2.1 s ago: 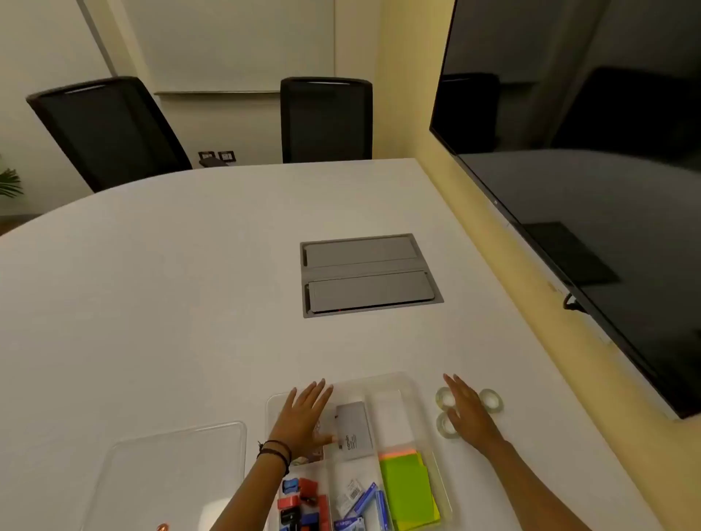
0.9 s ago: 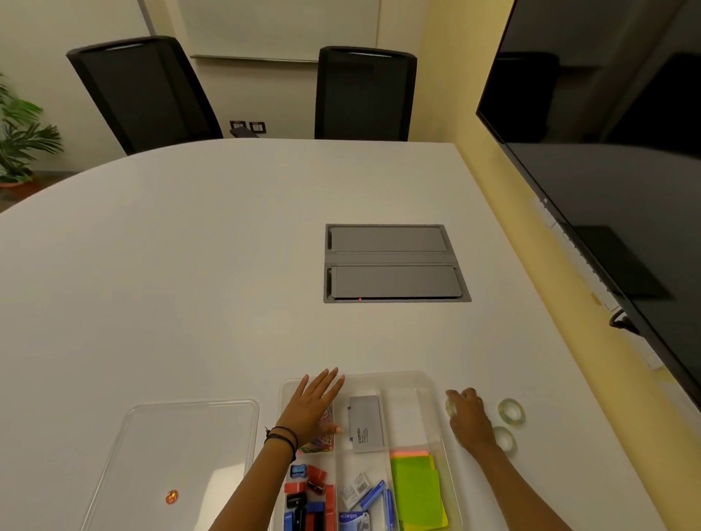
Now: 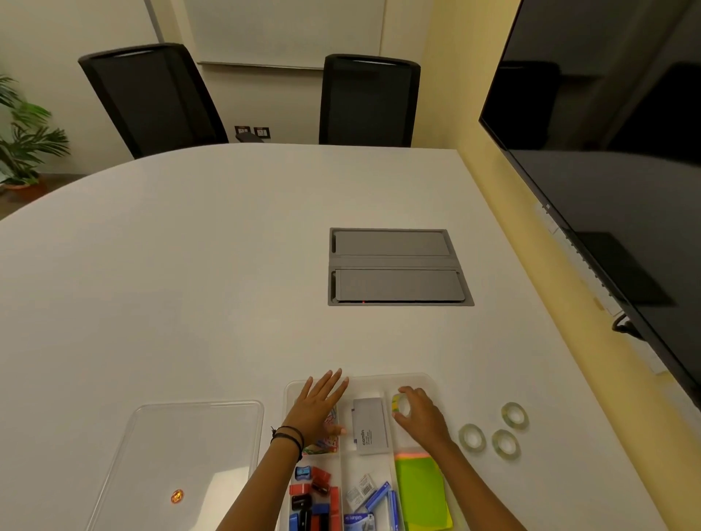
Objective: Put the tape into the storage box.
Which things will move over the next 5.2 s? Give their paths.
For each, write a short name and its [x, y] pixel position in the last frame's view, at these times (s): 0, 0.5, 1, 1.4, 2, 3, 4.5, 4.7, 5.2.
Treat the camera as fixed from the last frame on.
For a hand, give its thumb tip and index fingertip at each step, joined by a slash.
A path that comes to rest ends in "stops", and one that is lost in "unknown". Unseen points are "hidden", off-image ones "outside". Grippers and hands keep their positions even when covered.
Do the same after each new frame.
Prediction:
clear tape roll: [472, 438] [472, 438] [473, 437] [473, 437] [466, 444] [419, 403] [402, 434] stops
clear tape roll: [505, 443] [505, 443] [505, 443] [505, 443] [505, 443] [505, 443] [505, 442] [502, 443] [489, 453]
right hand: [393, 410]/[399, 388] [396, 413]/[393, 387] [448, 406]/[437, 394] [477, 440]/[473, 423] [464, 458]/[457, 424] [412, 401]/[415, 395] [502, 449]/[500, 423] [500, 464]/[499, 432] [499, 473]/[485, 445]

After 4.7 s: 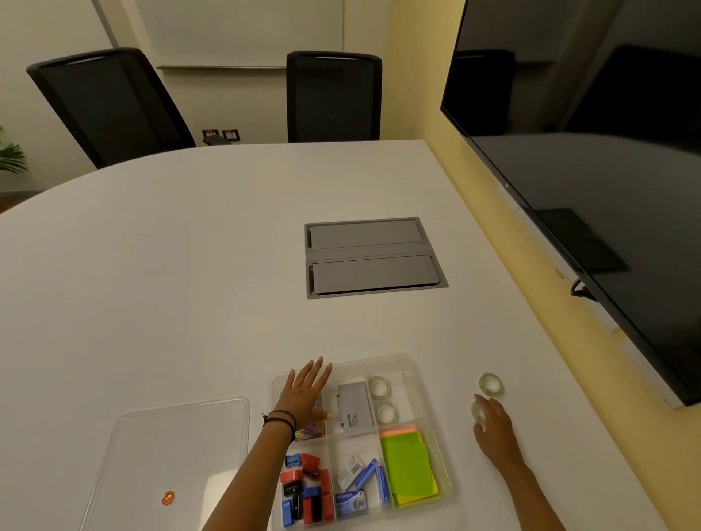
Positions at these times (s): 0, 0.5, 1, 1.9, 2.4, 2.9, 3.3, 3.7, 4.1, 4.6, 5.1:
clear tape roll: [480, 411] [468, 422] [446, 384] [387, 390] [396, 389] [396, 389] [396, 389] [396, 389] [396, 389] [396, 389] hidden
clear tape roll: [491, 384] [491, 384] [491, 384] [491, 384] [491, 384] [489, 383] [484, 391] [479, 393] [465, 394] [398, 390] [394, 402]
right hand: [479, 430]/[477, 401] [478, 439]/[464, 415] [435, 388]/[440, 372] [395, 397]/[382, 380] [431, 366]/[418, 361] [479, 401]/[488, 373] [479, 410]/[482, 392] [476, 412]/[474, 387] [460, 399]/[460, 384] [395, 380]/[393, 376] [393, 411]/[392, 392]

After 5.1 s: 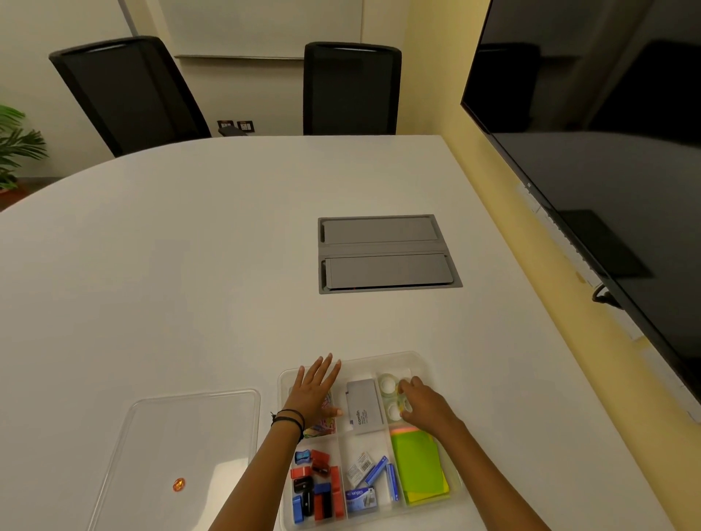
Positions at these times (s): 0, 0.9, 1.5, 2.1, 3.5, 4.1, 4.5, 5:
right hand: [403, 410]/[402, 391] [413, 393]/[397, 370] [409, 385]/[394, 371] [396, 374]/[392, 371] [387, 385]/[382, 374] [402, 375]/[398, 361] [408, 391]/[408, 398] [403, 398]/[393, 404]

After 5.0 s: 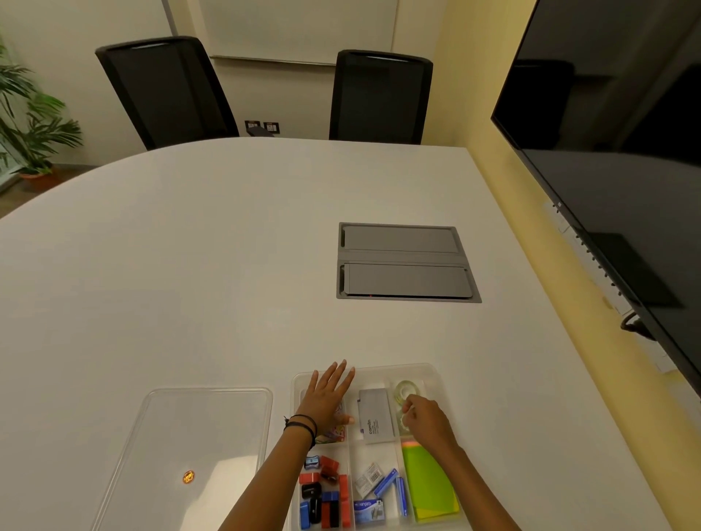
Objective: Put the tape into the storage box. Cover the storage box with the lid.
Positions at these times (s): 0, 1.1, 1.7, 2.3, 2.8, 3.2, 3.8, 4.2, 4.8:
left hand: [353, 416]/[351, 367] [353, 417]/[351, 366] [353, 416]/[351, 367] [353, 416]/[350, 366] [353, 416]/[351, 367] [353, 415]/[352, 366] [352, 415]/[352, 366] [345, 398]/[345, 360] [143, 499]/[135, 475]
right hand: [416, 412]/[406, 416] [422, 410]/[419, 414] [423, 403]/[415, 409] [408, 399]/[394, 388] [401, 416]/[416, 402] [401, 423]/[412, 409] [400, 419]/[412, 409] [393, 397]/[390, 386] [252, 490]/[240, 486]

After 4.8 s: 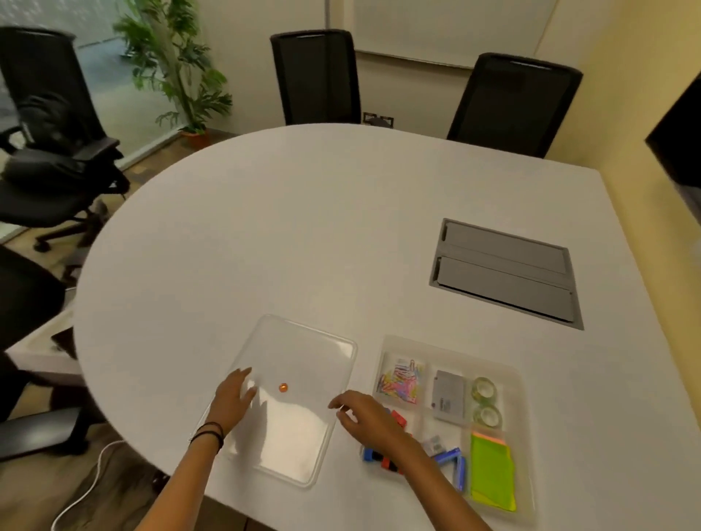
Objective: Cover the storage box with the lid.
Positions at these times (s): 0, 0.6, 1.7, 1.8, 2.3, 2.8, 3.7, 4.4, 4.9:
clear plastic lid with red sticker: [283, 394] [287, 396] [266, 358] [266, 348] [362, 369] [426, 387] [451, 409] [442, 418] [443, 414]
left hand: [253, 389]/[249, 370] [225, 414]/[213, 394] [222, 337]/[226, 326] [231, 329]/[232, 315] [311, 320]/[316, 306] [380, 327]/[389, 320] [384, 375]/[391, 370] [376, 385]/[384, 381] [377, 379]/[377, 366]
right hand: [340, 410]/[330, 404] [329, 456]/[320, 441] [416, 370]/[405, 355] [437, 369]/[426, 353] [485, 395]/[509, 354] [544, 406]/[536, 399] [540, 450]/[541, 446] [531, 451]/[529, 453] [529, 448]/[533, 444]

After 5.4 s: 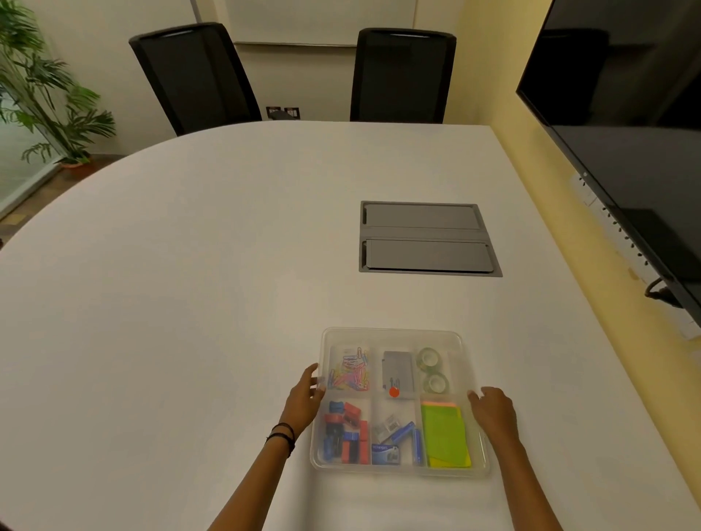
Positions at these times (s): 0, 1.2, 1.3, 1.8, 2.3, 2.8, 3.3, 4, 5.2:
clear plastic lid with red sticker: [396, 397] [395, 399] [395, 399] [391, 385] [390, 380] [390, 380] [391, 380] [391, 382] [388, 390]
clear compartment storage box with stationery: [398, 403] [397, 405] [396, 405] [393, 390] [392, 386] [393, 386] [392, 386] [393, 388] [390, 396]
left hand: [326, 382]/[319, 366] [326, 331]/[328, 344] [326, 331]/[329, 344] [324, 320]/[328, 330] [323, 346]/[322, 354] [319, 381]/[325, 393] [317, 403]/[318, 405] [315, 434]/[314, 430] [342, 375]/[332, 346]
right hand: [471, 394]/[482, 391] [455, 341]/[452, 342] [454, 341]/[451, 342] [449, 329]/[447, 330] [453, 352]/[453, 354] [460, 382]/[458, 384] [463, 394]/[473, 409] [472, 431]/[475, 441] [435, 376]/[439, 355]

